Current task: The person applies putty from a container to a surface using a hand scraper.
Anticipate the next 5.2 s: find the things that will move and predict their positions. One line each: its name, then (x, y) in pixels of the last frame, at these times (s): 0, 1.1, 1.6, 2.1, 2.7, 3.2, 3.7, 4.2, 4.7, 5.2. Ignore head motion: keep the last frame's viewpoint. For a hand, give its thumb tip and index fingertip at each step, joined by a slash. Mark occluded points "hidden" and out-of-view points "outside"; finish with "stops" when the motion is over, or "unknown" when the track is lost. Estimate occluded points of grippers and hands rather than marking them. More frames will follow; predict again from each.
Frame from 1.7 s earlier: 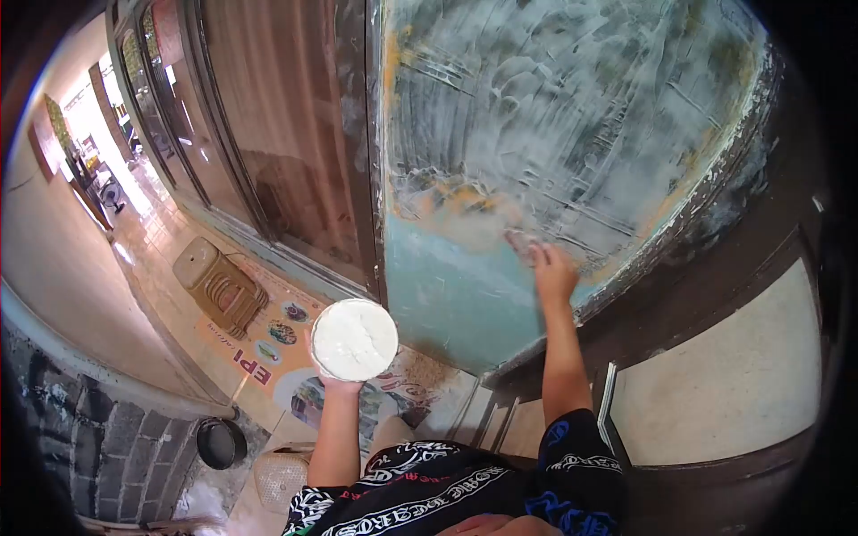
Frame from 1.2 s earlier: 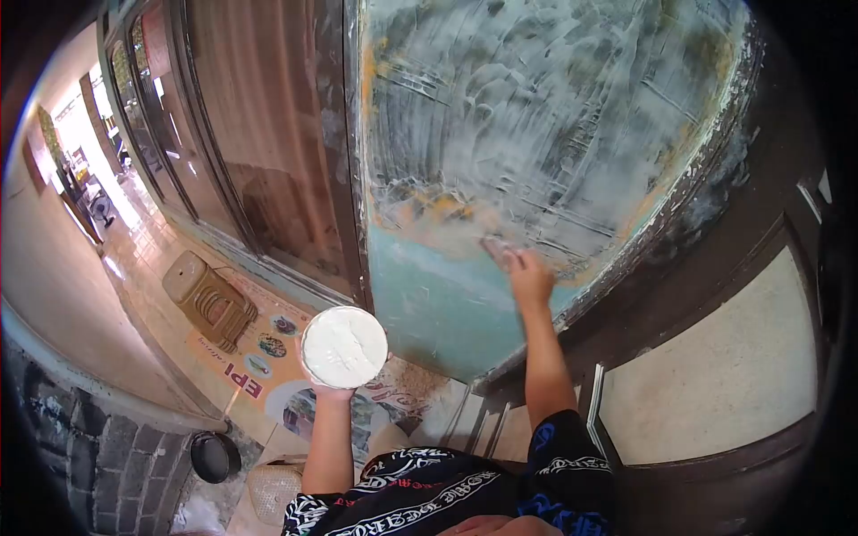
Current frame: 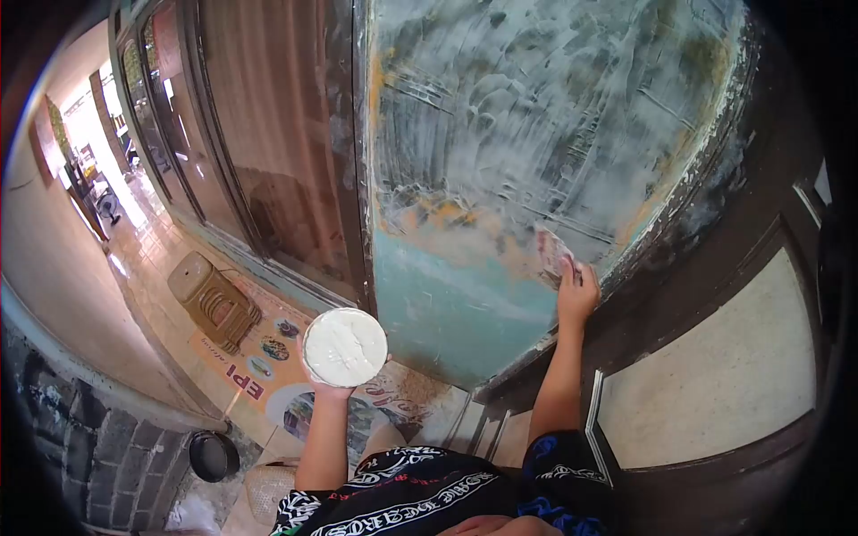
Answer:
round container of white putty: (345, 347) (409, 340) (396, 324) (371, 258) (347, 234) (353, 237) (355, 234) (352, 235) (349, 238) (344, 239)
putty-smeared red hand scraper: (554, 255) (447, 335) (435, 319) (397, 213) (396, 62) (396, 67) (396, 68) (413, 23) (404, 30) (401, 58)
left hand: (298, 336)/(334, 313) (367, 313)/(413, 302) (359, 298)/(402, 288) (329, 234)/(375, 220) (307, 219)/(351, 202) (312, 225)/(350, 207) (319, 220)/(357, 205) (316, 221)/(354, 204) (314, 224)/(350, 208) (310, 227)/(347, 210)
right hand: (559, 262)/(566, 266) (463, 323)/(465, 303) (453, 306)/(461, 286) (420, 205)/(424, 200) (406, 41)/(414, 36) (401, 47)/(413, 41) (402, 40)/(408, 34) (416, 9)/(427, 5) (405, 21)/(417, 16) (403, 35)/(415, 30)

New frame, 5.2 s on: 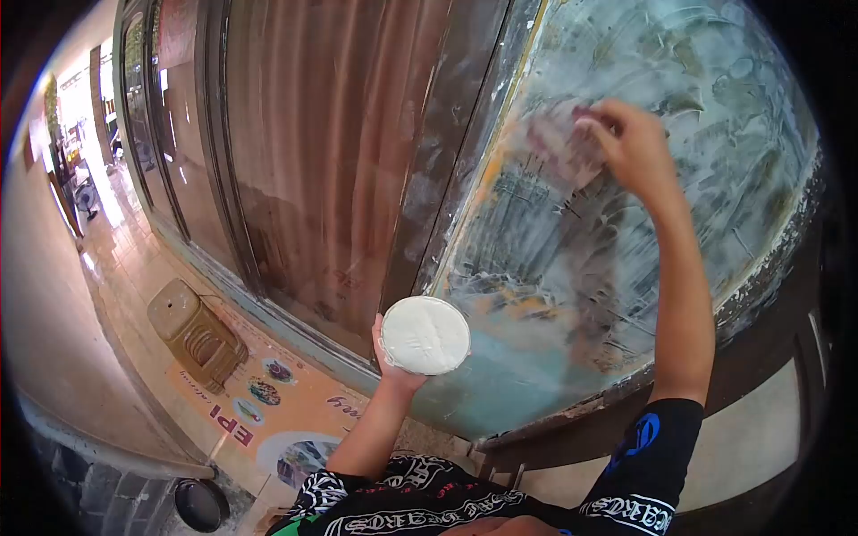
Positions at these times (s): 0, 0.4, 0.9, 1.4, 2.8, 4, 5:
round container of white putty: (425, 335) (424, 334) (423, 333) (422, 336) (422, 349) (408, 345) (396, 347)
putty-smeared red hand scraper: (566, 146) (589, 138) (578, 171) (561, 193) (531, 227) (549, 149) (498, 224)
right hand: (583, 121)/(588, 115) (604, 126)/(609, 120) (596, 152)/(602, 145) (593, 167)/(598, 159) (553, 203)/(557, 197) (563, 148)/(570, 146) (510, 211)/(518, 207)

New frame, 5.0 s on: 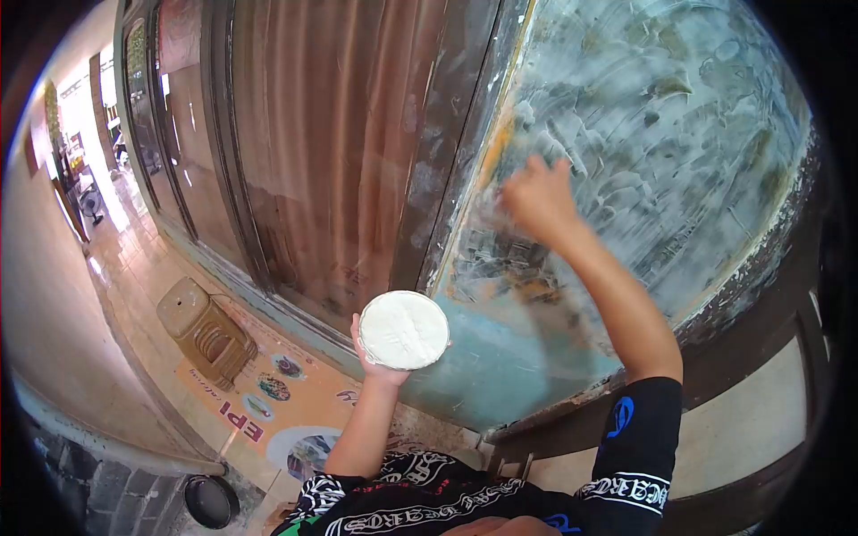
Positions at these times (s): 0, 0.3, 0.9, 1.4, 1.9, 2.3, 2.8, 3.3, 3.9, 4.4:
round container of white putty: (404, 330) (403, 332) (402, 337) (413, 336) (419, 334) (404, 333) (399, 333) (436, 348) (456, 362) (438, 356)
putty-smeared red hand scraper: (499, 208) (562, 99) (573, 133) (587, 172) (533, 206) (496, 256) (531, 166) (458, 319) (457, 300) (489, 306)
right hand: (509, 195)/(517, 191) (575, 89)/(579, 92) (586, 137)/(592, 140) (605, 171)/(610, 169) (552, 198)/(560, 194) (514, 240)/(520, 235) (560, 160)/(569, 174) (469, 292)/(463, 299) (473, 284)/(466, 291) (510, 299)/(500, 294)

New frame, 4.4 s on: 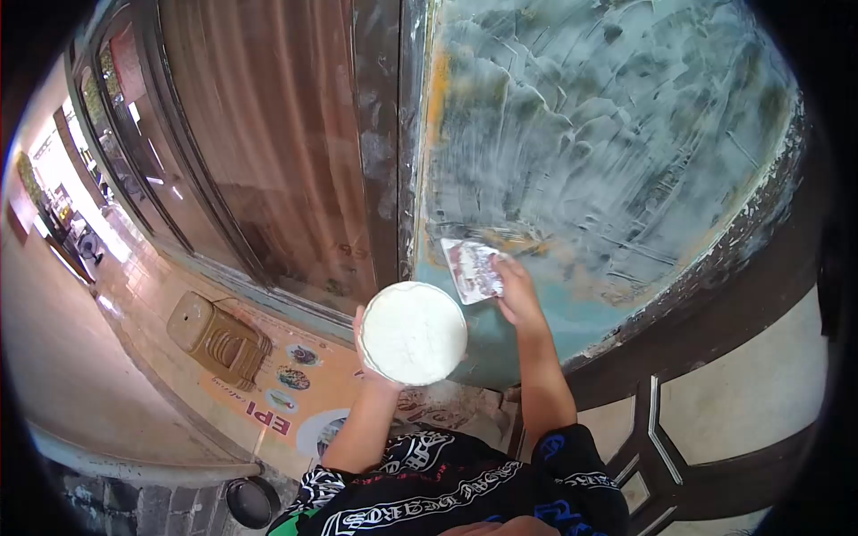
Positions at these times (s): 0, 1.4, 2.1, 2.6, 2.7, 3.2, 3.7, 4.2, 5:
round container of white putty: (414, 334) (421, 326) (418, 325) (406, 306) (408, 308) (399, 306) (400, 306) (393, 310) (392, 310)
putty-smeared red hand scraper: (472, 269) (451, 317) (449, 311) (458, 167) (456, 140) (469, 87) (441, 132) (456, 104) (449, 114)
left hand: (361, 309)/(415, 290) (371, 302)/(420, 285) (367, 302)/(417, 283) (353, 289)/(400, 266) (355, 292)/(399, 270) (347, 291)/(393, 267) (349, 292)/(395, 268) (342, 297)/(388, 271) (340, 298)/(385, 272)
right hand: (493, 259)/(482, 254) (470, 291)/(459, 285) (468, 283)/(457, 275) (486, 152)/(488, 158) (478, 122)/(485, 125) (483, 77)/(488, 75) (461, 109)/(464, 105) (467, 89)/(477, 86) (473, 95)/(474, 91)

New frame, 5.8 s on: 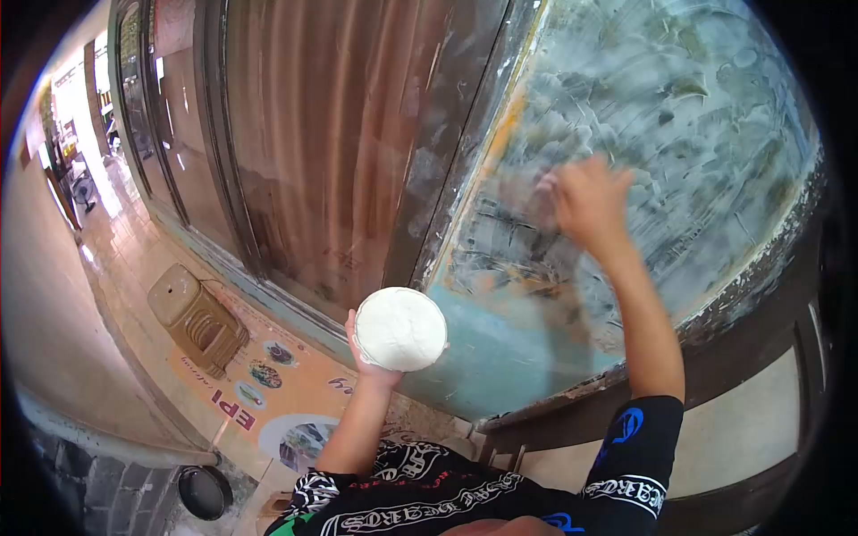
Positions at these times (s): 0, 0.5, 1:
putty-smeared red hand scraper: (526, 196) (512, 227) (536, 194)
right hand: (551, 186)/(557, 183) (537, 217)/(542, 211) (555, 195)/(565, 196)

